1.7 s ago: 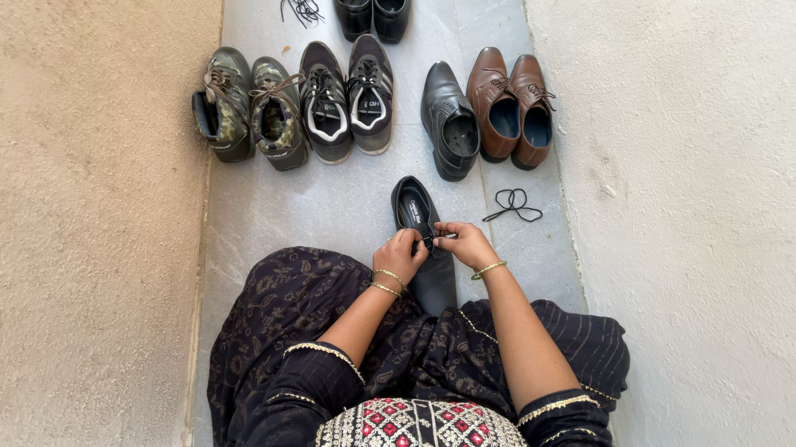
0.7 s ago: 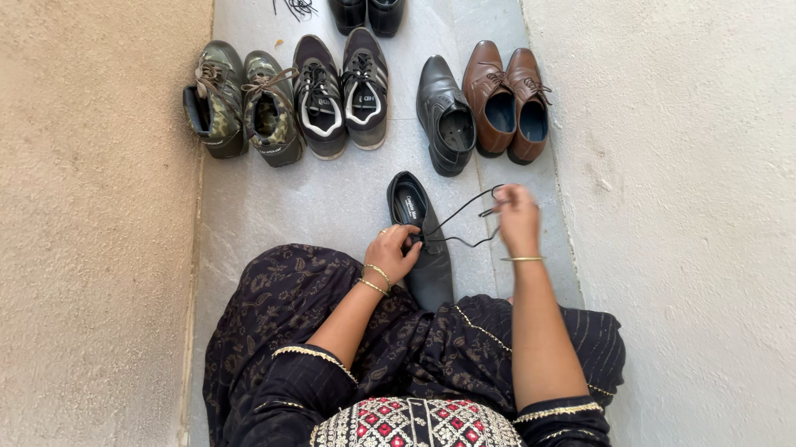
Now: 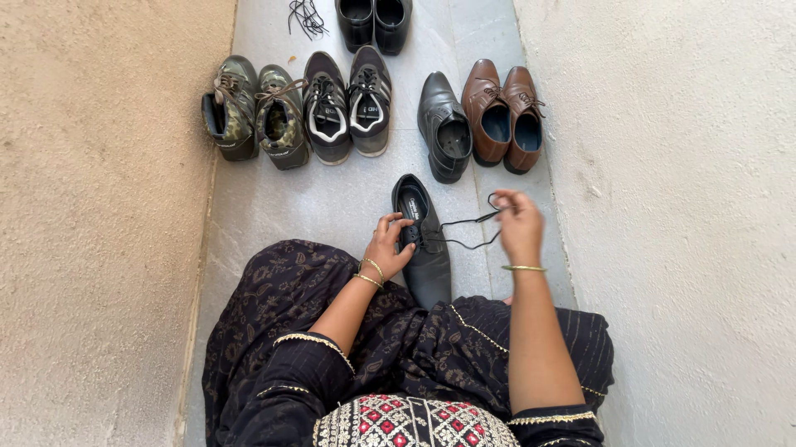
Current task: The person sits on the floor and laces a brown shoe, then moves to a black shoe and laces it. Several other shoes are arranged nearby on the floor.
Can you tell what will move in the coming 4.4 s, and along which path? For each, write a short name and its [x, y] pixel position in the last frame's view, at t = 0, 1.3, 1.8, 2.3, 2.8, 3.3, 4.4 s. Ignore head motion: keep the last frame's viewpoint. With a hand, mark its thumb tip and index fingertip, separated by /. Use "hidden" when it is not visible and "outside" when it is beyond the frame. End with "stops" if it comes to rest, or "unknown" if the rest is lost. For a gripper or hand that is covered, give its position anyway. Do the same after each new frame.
black shoelace: [458, 228] [423, 234] [423, 233] [422, 235] [419, 237] [416, 236] [427, 221]
left hand: [412, 248]/[411, 223] [408, 236]/[411, 227] [411, 241]/[416, 227] [410, 241]/[410, 233] [407, 237]/[403, 235] [405, 236]/[401, 240] [425, 218]/[426, 215]
right hand: [500, 201]/[497, 194] [422, 241]/[423, 240] [423, 239]/[422, 237] [421, 241]/[419, 239] [415, 244]/[417, 246] [415, 240]/[413, 242] [434, 229]/[431, 219]

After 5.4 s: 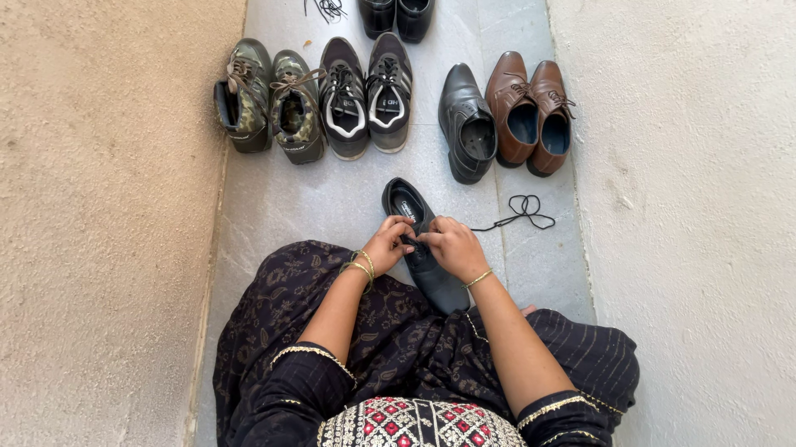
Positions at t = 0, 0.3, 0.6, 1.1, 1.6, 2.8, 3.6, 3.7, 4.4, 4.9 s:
black shoelace: [420, 241] [421, 240] [422, 242] [421, 238] [421, 239] [419, 241] [421, 248] [421, 248] [399, 237] [401, 235]
left hand: [412, 249]/[412, 241] [412, 249]/[412, 241] [413, 249]/[414, 242] [410, 245]/[407, 229] [410, 247]/[407, 233] [411, 249]/[407, 237] [417, 260]/[402, 246] [419, 261]/[402, 250] [302, 196]/[311, 208] [334, 197]/[335, 209]
right hand: [429, 242]/[421, 239] [430, 247]/[418, 241] [427, 244]/[420, 242] [429, 242]/[419, 234] [426, 241]/[417, 237] [422, 242]/[418, 236] [423, 244]/[419, 242] [423, 244]/[419, 242] [438, 243]/[438, 232] [456, 219]/[450, 226]

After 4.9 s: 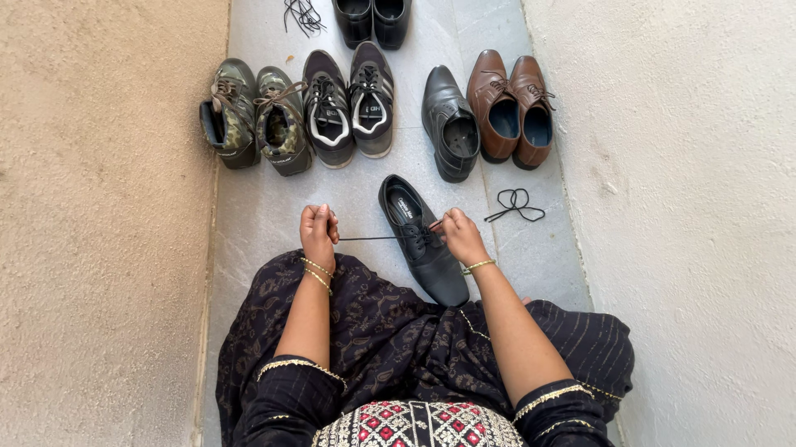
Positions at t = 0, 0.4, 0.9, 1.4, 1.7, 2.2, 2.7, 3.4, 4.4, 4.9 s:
black shoelace: [393, 237] [402, 237] [418, 236] [427, 230] [414, 235] [414, 237] [415, 239] [414, 240] [376, 240] [405, 235]
left hand: [322, 205]/[325, 217] [309, 207]/[313, 218] [332, 213]/[328, 218] [395, 236]/[398, 221] [403, 236]/[407, 227] [409, 240]/[410, 233] [410, 240]/[408, 233] [412, 247]/[401, 246] [286, 216]/[294, 218] [399, 239]/[402, 199]
right hand: [447, 217]/[442, 223] [450, 223]/[451, 225] [539, 192]/[535, 188] [464, 206]/[461, 206] [421, 230]/[422, 219] [421, 232]/[417, 228] [421, 237]/[418, 234] [418, 234]/[414, 235] [432, 231]/[431, 227] [412, 236]/[402, 228]

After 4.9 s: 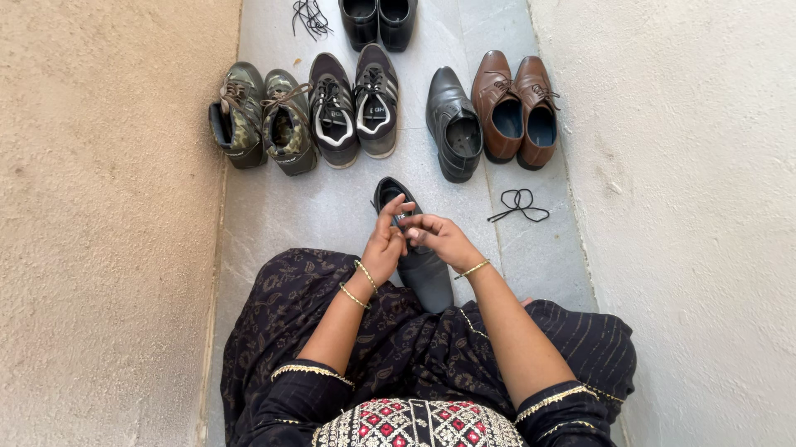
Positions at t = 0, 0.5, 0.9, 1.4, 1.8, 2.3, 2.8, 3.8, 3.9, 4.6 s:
left hand: [399, 236]/[400, 197] [395, 234]/[393, 231] [400, 234]/[399, 229] [397, 234]/[399, 231] [401, 235]/[405, 233] [404, 231]/[407, 232] [405, 230]/[406, 236] [406, 237]/[405, 246] [407, 238]/[404, 247] [408, 229]/[408, 239]
right hand: [411, 233]/[401, 226] [413, 235]/[413, 225] [403, 262]/[403, 235] [409, 255]/[409, 237] [418, 236]/[417, 223] [420, 240]/[421, 235] [418, 241]/[419, 233] [417, 243]/[419, 234] [417, 242]/[418, 233] [436, 218]/[436, 223]

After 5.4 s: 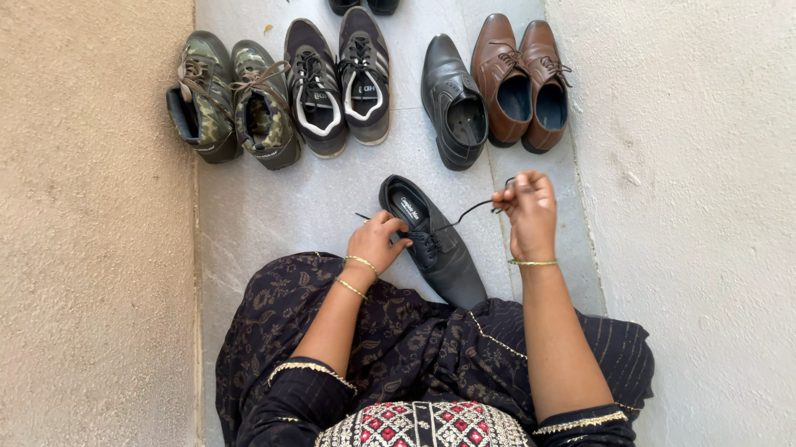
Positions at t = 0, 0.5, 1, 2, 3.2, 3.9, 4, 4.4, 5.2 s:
black shoelace: [450, 223] [428, 238] [428, 232] [423, 230] [425, 235] [432, 232] [432, 232] [429, 239] [408, 237]
left hand: [410, 245]/[404, 232] [407, 232]/[401, 231] [396, 223]/[390, 223] [421, 226]/[426, 230] [418, 229]/[423, 237] [410, 241]/[408, 248] [407, 239]/[404, 247] [418, 262]/[411, 258] [408, 219]/[409, 217]
right hand: [518, 177]/[517, 180] [436, 239]/[442, 234] [443, 229]/[451, 226] [427, 220]/[427, 213] [430, 234]/[437, 230] [488, 188]/[487, 203] [491, 190]/[491, 204] [478, 190]/[475, 196] [416, 247]/[431, 250]

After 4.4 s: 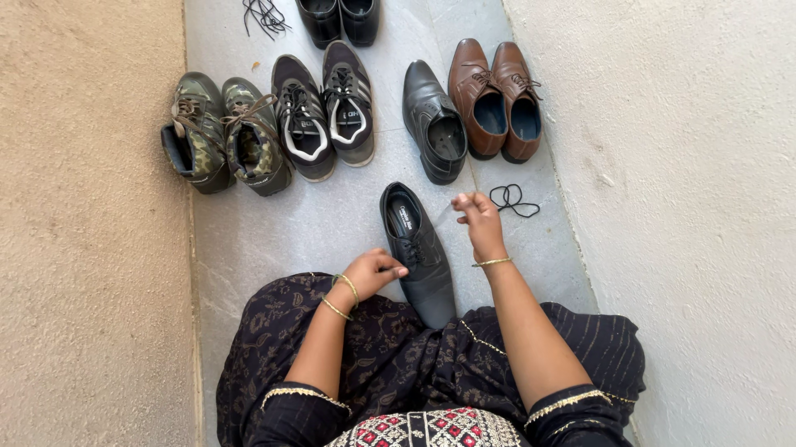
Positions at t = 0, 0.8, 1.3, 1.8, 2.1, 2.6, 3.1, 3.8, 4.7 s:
black shoelace: [415, 248] [395, 247] [392, 245] [394, 245] [402, 246] [404, 243] [410, 249] [408, 244] [408, 239]
left hand: [406, 272]/[400, 268] [393, 230]/[395, 228] [395, 229]/[394, 236] [392, 228]/[389, 240] [386, 225]/[382, 235] [375, 227]/[357, 214] [403, 251]/[382, 235] [395, 247]/[394, 243] [397, 238]/[398, 227]
right hand: [459, 197]/[457, 203] [403, 257]/[419, 259] [408, 251]/[419, 255] [408, 251]/[416, 252] [425, 252]/[431, 252] [427, 253]/[427, 246] [430, 254]/[427, 254] [426, 221]/[422, 221] [420, 228]/[413, 221]

